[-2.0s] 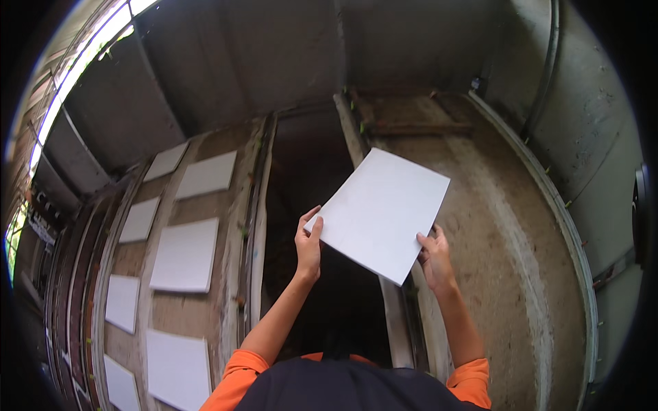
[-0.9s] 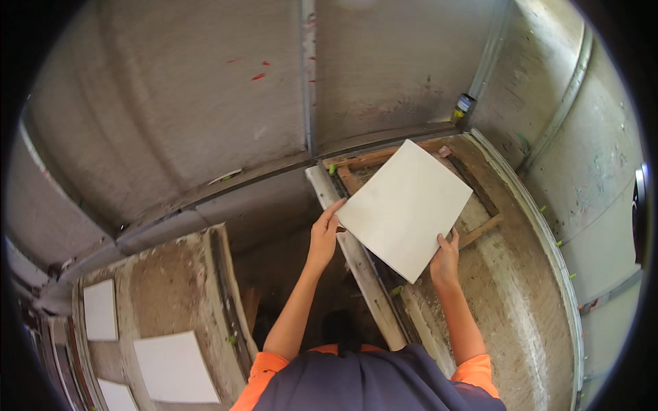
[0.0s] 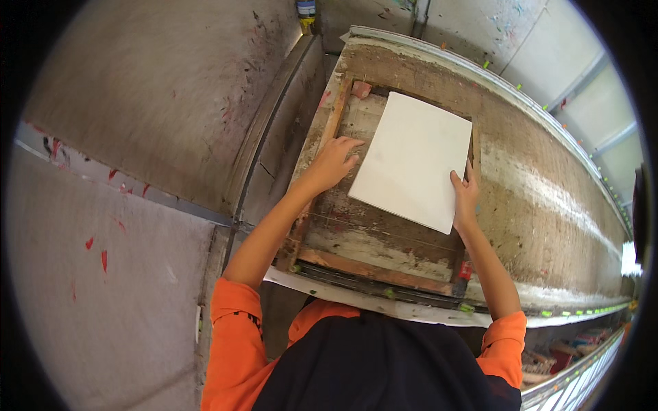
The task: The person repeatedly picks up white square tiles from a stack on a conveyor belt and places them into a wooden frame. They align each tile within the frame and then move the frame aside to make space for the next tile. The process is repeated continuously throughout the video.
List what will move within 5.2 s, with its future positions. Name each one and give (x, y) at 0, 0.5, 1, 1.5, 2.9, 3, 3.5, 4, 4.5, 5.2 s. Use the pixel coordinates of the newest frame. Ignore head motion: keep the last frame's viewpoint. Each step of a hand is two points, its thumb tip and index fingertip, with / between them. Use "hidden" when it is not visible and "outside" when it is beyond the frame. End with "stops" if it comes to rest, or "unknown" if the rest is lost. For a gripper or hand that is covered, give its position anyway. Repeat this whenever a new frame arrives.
white tile: (413, 161) (397, 174) (390, 176) (387, 176) (385, 186) (385, 185) (383, 176) (389, 176) stops
wooden frame: (386, 185) (386, 185) (386, 185) (386, 185) (386, 185) (386, 185) (386, 185) (399, 183) (437, 166) (513, 219)
left hand: (356, 157)/(360, 143) (347, 167)/(341, 156) (349, 172)/(344, 163) (346, 176)/(342, 162) (394, 133)/(376, 110) (390, 137)/(370, 112) (378, 205)/(365, 163) (340, 182)/(324, 149) (351, 147)/(342, 125) (456, 207)/(448, 179)
right hand: (452, 172)/(464, 160) (431, 183)/(445, 171) (425, 183)/(437, 170) (419, 183)/(437, 170) (410, 133)/(422, 122) (413, 136)/(430, 125) (396, 198)/(418, 175) (462, 216)/(482, 198) (498, 200)/(520, 176) (538, 240)/(552, 223)

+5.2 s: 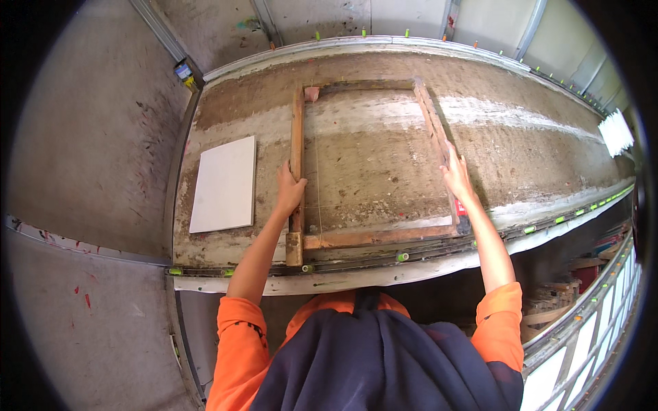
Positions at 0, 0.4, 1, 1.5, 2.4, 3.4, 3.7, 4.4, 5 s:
wooden frame: (370, 159) (376, 156) (369, 162) (367, 164) (382, 147) stops
left hand: (303, 180)/(287, 160) (308, 177)/(292, 156) (303, 190)/(283, 169) (305, 195)/(286, 173) (536, 213)/(544, 190) (575, 253)/(578, 251) (600, 240)/(602, 238) (625, 202)/(626, 200) (622, 181)/(622, 178)
right hand: (443, 167)/(448, 139) (448, 167)/(450, 144) (444, 167)/(442, 145) (447, 173)/(443, 149) (558, 253)/(564, 247) (565, 280)/(567, 278) (591, 262)/(592, 260) (619, 232)/(620, 229) (627, 206)/(627, 203)

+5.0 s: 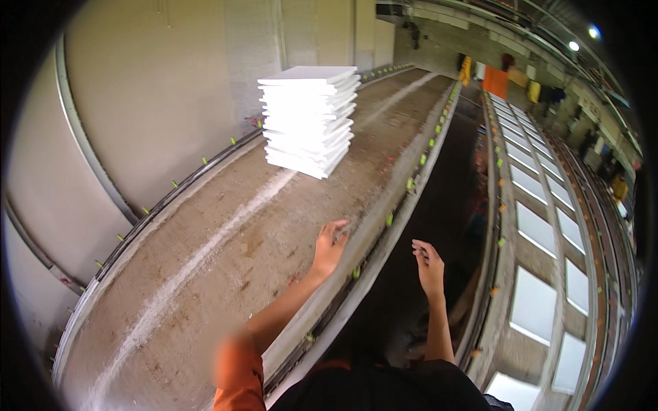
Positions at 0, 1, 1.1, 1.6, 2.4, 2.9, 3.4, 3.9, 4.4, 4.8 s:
white tile: (308, 74) (309, 75) (311, 74) (303, 58) outside outside hidden hidden hidden hidden
left hand: (345, 234)/(345, 223) (308, 87)/(289, 96) (308, 88)/(295, 92) (294, 103)/(273, 97) outside unknown
right hand: (418, 250)/(415, 242) (338, 71)/(340, 69) (339, 70)/(340, 69) (345, 69)/(345, 59) (170, 397)/(157, 388) outside outside unknown

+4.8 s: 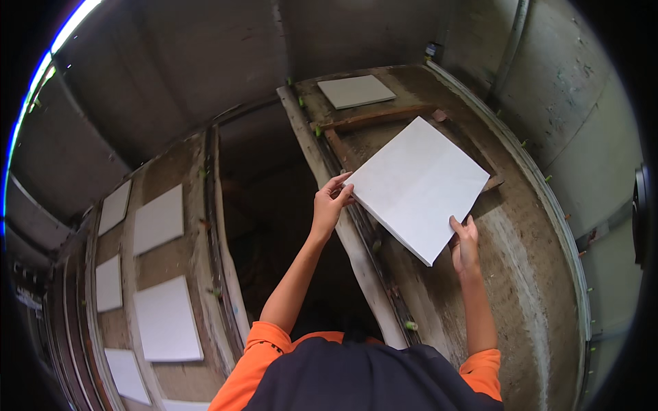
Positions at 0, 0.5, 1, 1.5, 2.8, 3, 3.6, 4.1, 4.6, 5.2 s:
white tile: (417, 187) (420, 152) (430, 166) (424, 168) (412, 164) (411, 162) (411, 161) (410, 161) (408, 170) (412, 170)
left hand: (351, 186)/(352, 175) (368, 142)/(367, 135) (378, 131)/(384, 124) (386, 129)/(396, 126) (382, 152)/(394, 139) (373, 164)/(392, 139) (372, 166)/(393, 140) (401, 165)/(418, 148) (433, 152)/(441, 137) (414, 156)/(424, 137)
right hand: (452, 218)/(457, 208) (449, 182)/(464, 184) (451, 189)/(464, 194) (441, 187)/(456, 192) (429, 193)/(446, 197) (425, 194)/(443, 198) (423, 193)/(440, 193) (407, 163)/(421, 156) (439, 153)/(454, 154) (432, 169)/(458, 176)

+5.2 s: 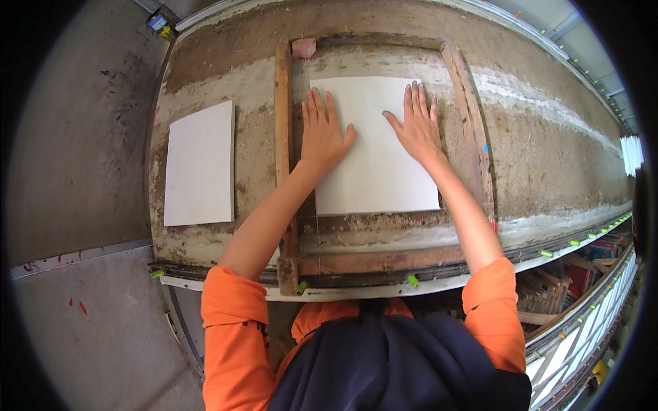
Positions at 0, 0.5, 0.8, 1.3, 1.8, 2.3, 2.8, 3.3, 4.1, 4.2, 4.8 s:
wooden frame: (380, 147) (380, 147) (380, 147) (407, 131) (511, 134) (506, 147) (505, 147) (573, 152) stops
left hand: (350, 126)/(326, 94) (377, 201)/(377, 158) (309, 157)/(284, 121) (297, 139)/(276, 89) (458, 133)/(456, 93) (459, 152)/(457, 118) (458, 159)/(460, 136) (565, 176)/(567, 149) (586, 256)/(589, 256) (598, 255)/(600, 253) (628, 231)/(629, 230)
right hand: (385, 114)/(411, 86) (374, 184)/(387, 144) (456, 154)/(478, 122) (494, 135)/(498, 99) (554, 154)/(560, 134) (547, 160)/(547, 143) (548, 164)/(544, 153) (571, 192)/(574, 178) (583, 281)/(584, 279) (591, 280)/(592, 278) (613, 269)/(614, 266)

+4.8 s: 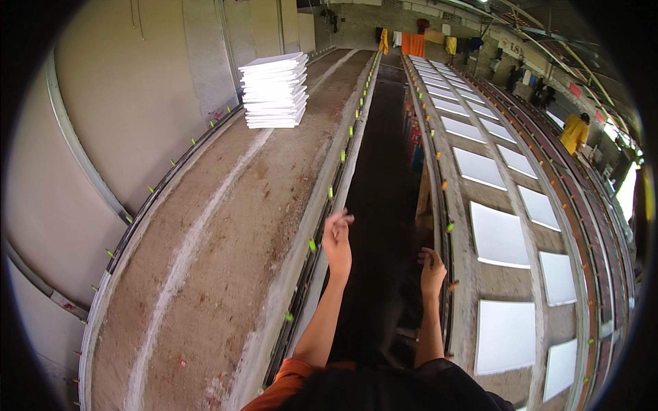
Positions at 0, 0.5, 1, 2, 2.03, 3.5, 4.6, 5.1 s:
white tile with corner hole: (272, 61) (272, 61) (272, 61) (274, 63) (274, 62) (358, 252) outside hidden
left hand: (345, 222)/(344, 211) (329, 136)/(320, 136) (310, 130)/(302, 132) (277, 69)/(269, 72) (277, 69)/(268, 73) (407, 251)/(411, 280) outside unknown
right hand: (429, 253)/(424, 249) (413, 152)/(408, 151) (378, 112)/(372, 115) (291, 59)/(289, 57) (291, 59)/(289, 57) (331, 226)/(307, 246) outside outside

